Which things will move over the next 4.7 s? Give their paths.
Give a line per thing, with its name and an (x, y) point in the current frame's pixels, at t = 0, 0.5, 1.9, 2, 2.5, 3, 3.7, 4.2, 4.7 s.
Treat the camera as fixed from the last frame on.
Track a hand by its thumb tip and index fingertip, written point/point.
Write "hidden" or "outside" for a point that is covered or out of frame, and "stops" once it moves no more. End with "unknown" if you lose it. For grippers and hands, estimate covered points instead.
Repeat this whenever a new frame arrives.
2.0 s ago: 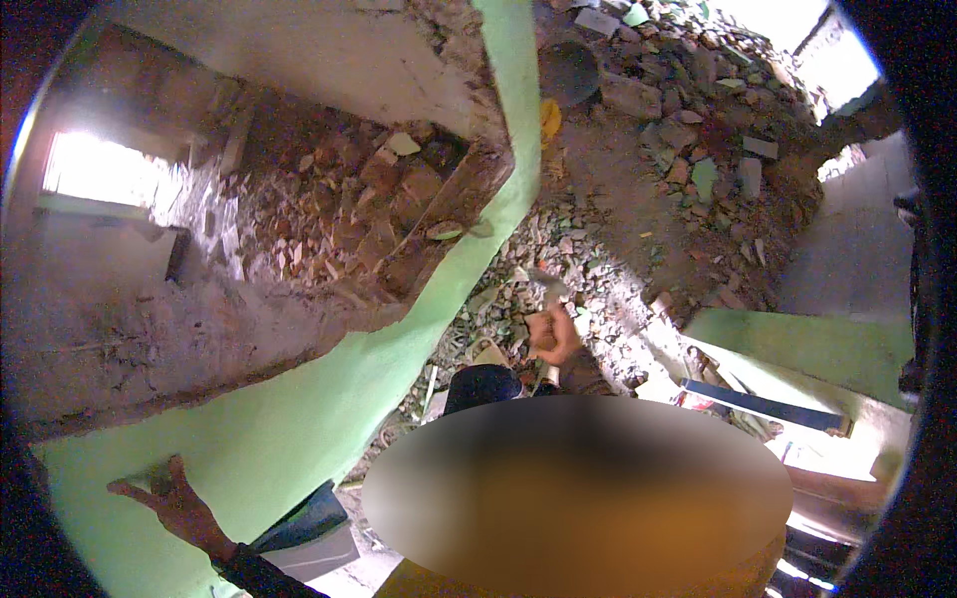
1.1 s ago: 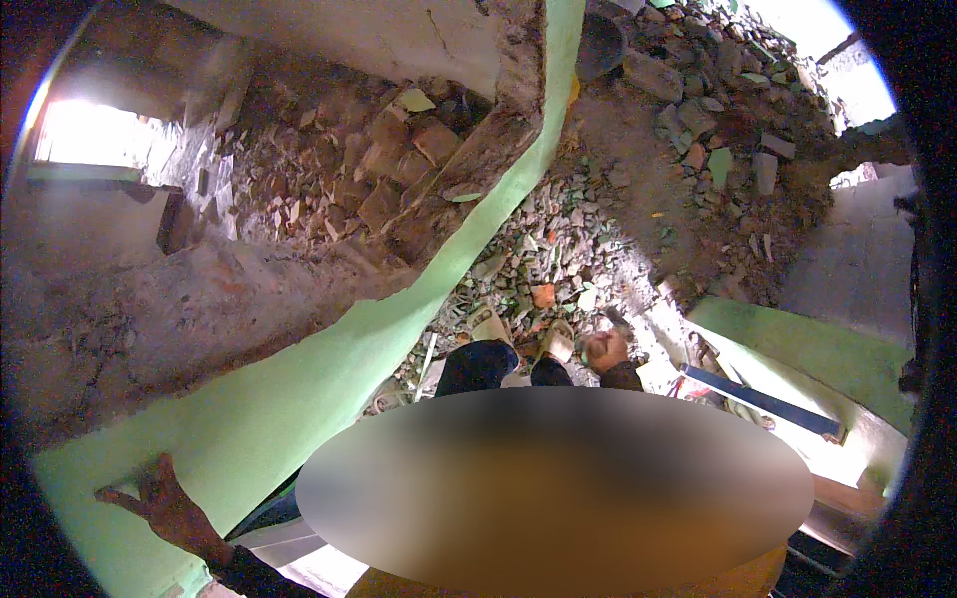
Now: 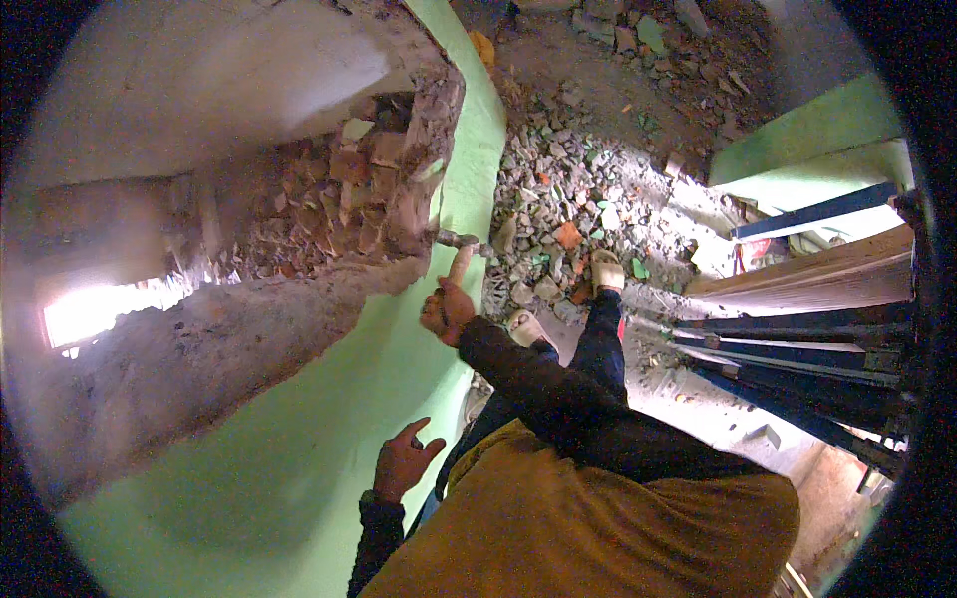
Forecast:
hammer with wooden handle: (458, 268) (641, 298) (644, 269) (525, 247) (629, 258) (565, 227) (493, 210) (495, 259) (464, 188)
left hand: (441, 449)/(424, 426) (432, 466)/(420, 454) (424, 458)/(421, 452) (425, 449)/(419, 445) (428, 454)/(421, 448) (422, 446)/(420, 442) (428, 442)/(426, 437) (422, 433)/(419, 426) (320, 491)/(268, 489)
right hand: (475, 273)/(475, 288) (584, 268)/(574, 278) (594, 242)/(582, 251) (522, 238)/(514, 252) (606, 240)/(594, 251) (563, 232)/(560, 244) (502, 225)/(495, 242) (473, 265)/(472, 273) (457, 194)/(459, 214)

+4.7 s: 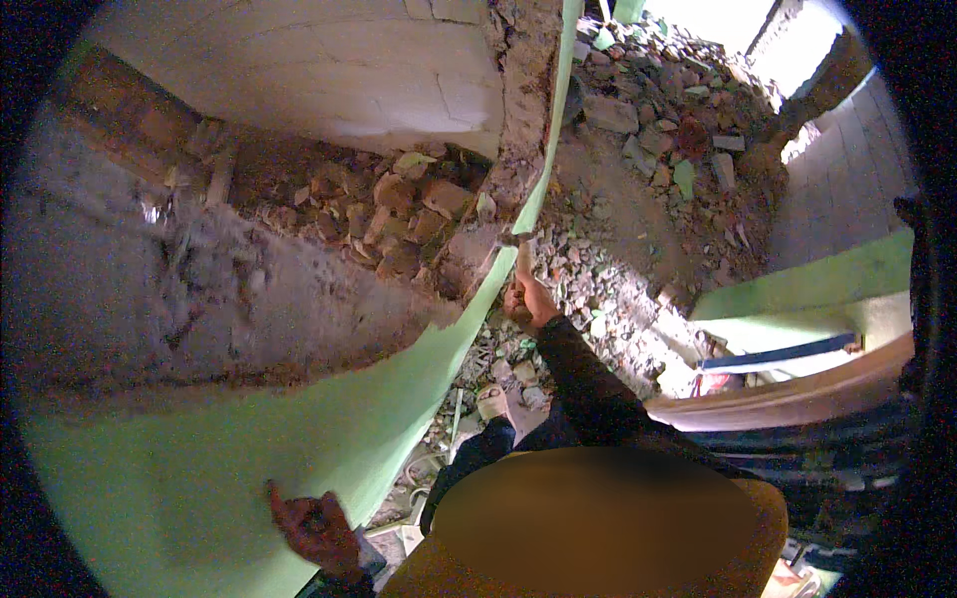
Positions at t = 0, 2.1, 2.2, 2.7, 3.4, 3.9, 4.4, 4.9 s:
hammer with wooden handle: (522, 262) (544, 247) (576, 268) (562, 237) (597, 265) (659, 295) (561, 254) (569, 310)
left hand: (328, 495)/(266, 480) (177, 488)/(73, 498) (182, 475)/(85, 471) (184, 491)/(85, 512) (176, 471)/(76, 458) (177, 455)/(75, 445) (180, 482)/(87, 481) unknown
right hand: (515, 264)/(509, 282) (539, 255)/(545, 270) (577, 268)/(583, 284) (560, 234)/(557, 244) (586, 259)/(582, 266) (651, 290)/(644, 297) (563, 259)/(568, 277) (553, 295)/(547, 307)

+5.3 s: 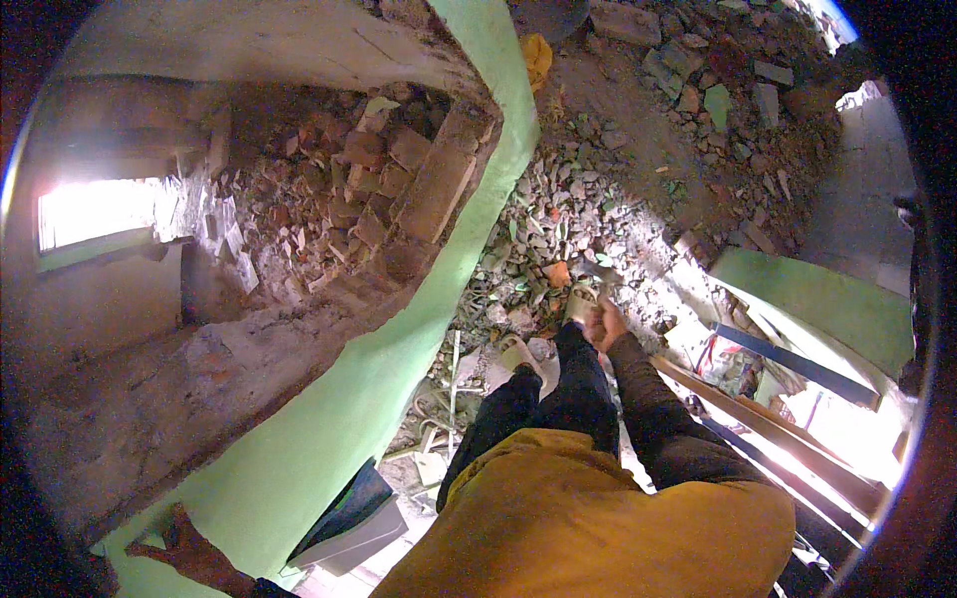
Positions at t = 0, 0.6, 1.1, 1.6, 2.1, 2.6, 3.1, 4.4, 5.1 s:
hammer with wooden handle: (601, 290) (523, 282) (492, 239) (653, 282) (512, 210) (526, 240) (672, 292) (511, 195) (504, 167)
left hand: (171, 516)/(132, 539) (175, 514)/(135, 546) (177, 514)/(136, 534) (171, 509)/(134, 528) (180, 506)/(139, 534) (169, 508)/(130, 539) (182, 510)/(136, 540) (179, 505)/(134, 553) (189, 508)/(143, 554)
right hand: (600, 291)/(592, 309) (522, 294)/(518, 308) (493, 244)/(491, 259) (636, 263)/(620, 270) (520, 223)/(523, 247) (522, 220)/(508, 233) (663, 278)/(652, 284) (509, 205)/(512, 218) (496, 172)/(498, 186)

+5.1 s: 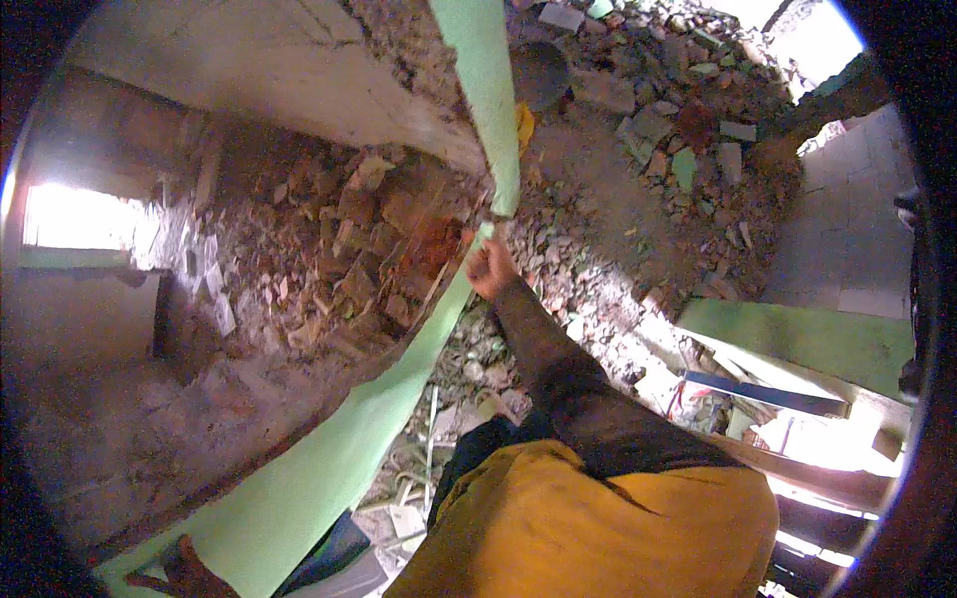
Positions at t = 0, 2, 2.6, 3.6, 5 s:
hammer with wooden handle: (495, 235) (480, 241) (563, 346) (444, 340) (443, 328)
right hand: (487, 238)/(489, 252) (484, 240)/(481, 250) (544, 322)/(533, 328) (445, 344)/(435, 353) (439, 335)/(442, 353)

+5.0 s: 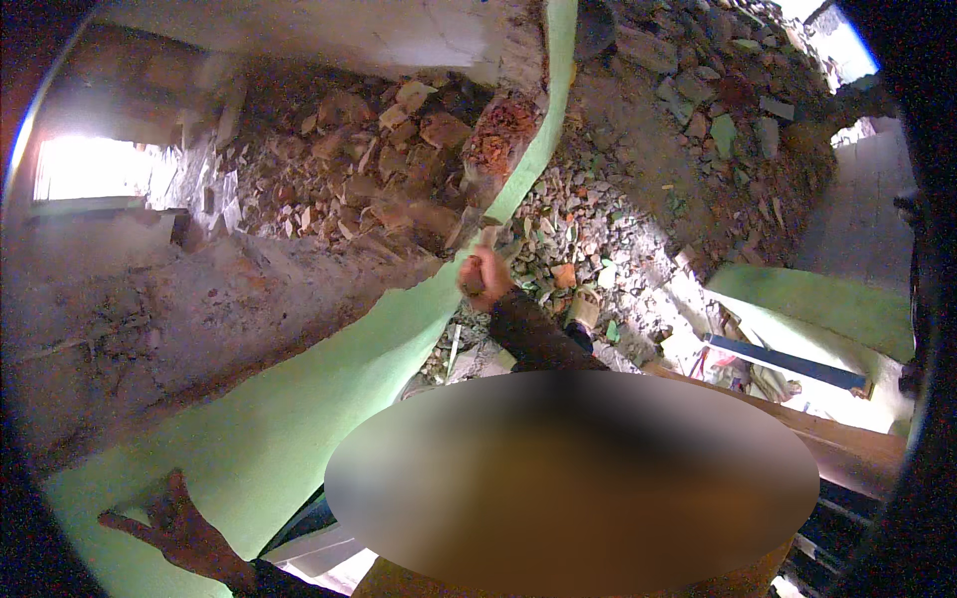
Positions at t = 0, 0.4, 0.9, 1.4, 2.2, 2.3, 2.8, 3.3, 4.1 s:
hammer with wooden handle: (486, 241) (581, 299) (576, 215) (474, 162) (631, 236) (543, 171) (681, 272) (572, 177) (587, 196)
left hand: (170, 480)/(109, 508) (170, 479)/(108, 512) (170, 482)/(116, 514) (180, 478)/(113, 516) (181, 488)/(143, 499) (193, 487)/(147, 489) (173, 450)/(91, 519) stops
right hand: (481, 249)/(484, 268) (546, 270)/(534, 282) (579, 232)/(579, 246) (467, 173)/(472, 186) (593, 198)/(585, 204) (546, 178)/(541, 187) (674, 257)/(663, 257) (571, 182)/(576, 198) (588, 192)/(593, 204)

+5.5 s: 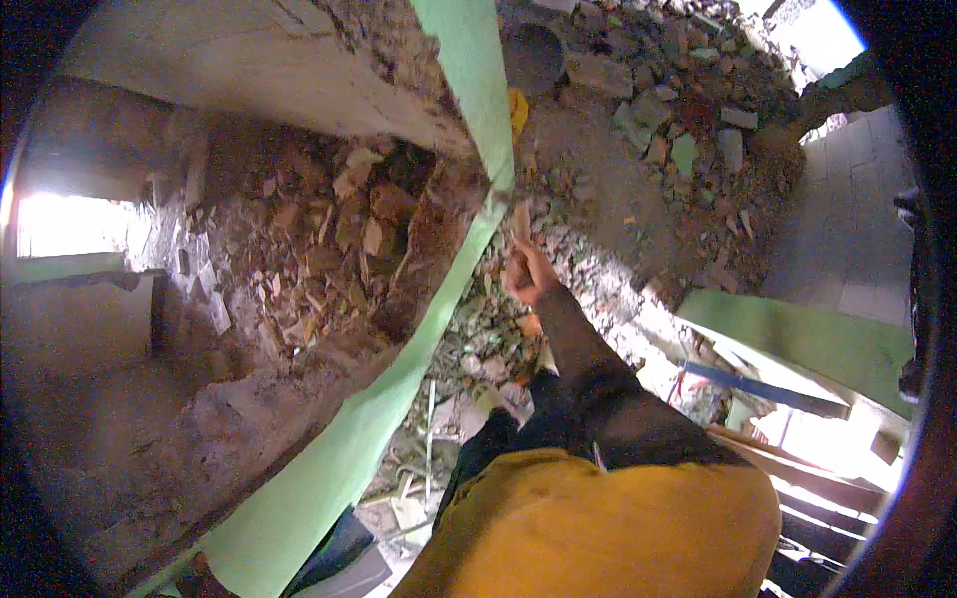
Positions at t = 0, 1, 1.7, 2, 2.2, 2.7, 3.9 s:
hammer with wooden handle: (520, 226) (568, 284) (445, 275) (636, 355) (539, 293) (630, 331) (441, 263)
left hand: (201, 559)/outside (203, 555)/outside (190, 557)/outside (198, 556)/(145, 597) (196, 559)/(146, 586) (190, 549)/(139, 586) (194, 569)/(152, 597)
right hand: (515, 240)/(521, 261) (572, 274)/(561, 280) (458, 289)/(463, 309) (622, 335)/(613, 335) (530, 275)/(525, 286) (629, 328)/(620, 331) (462, 273)/(456, 298)

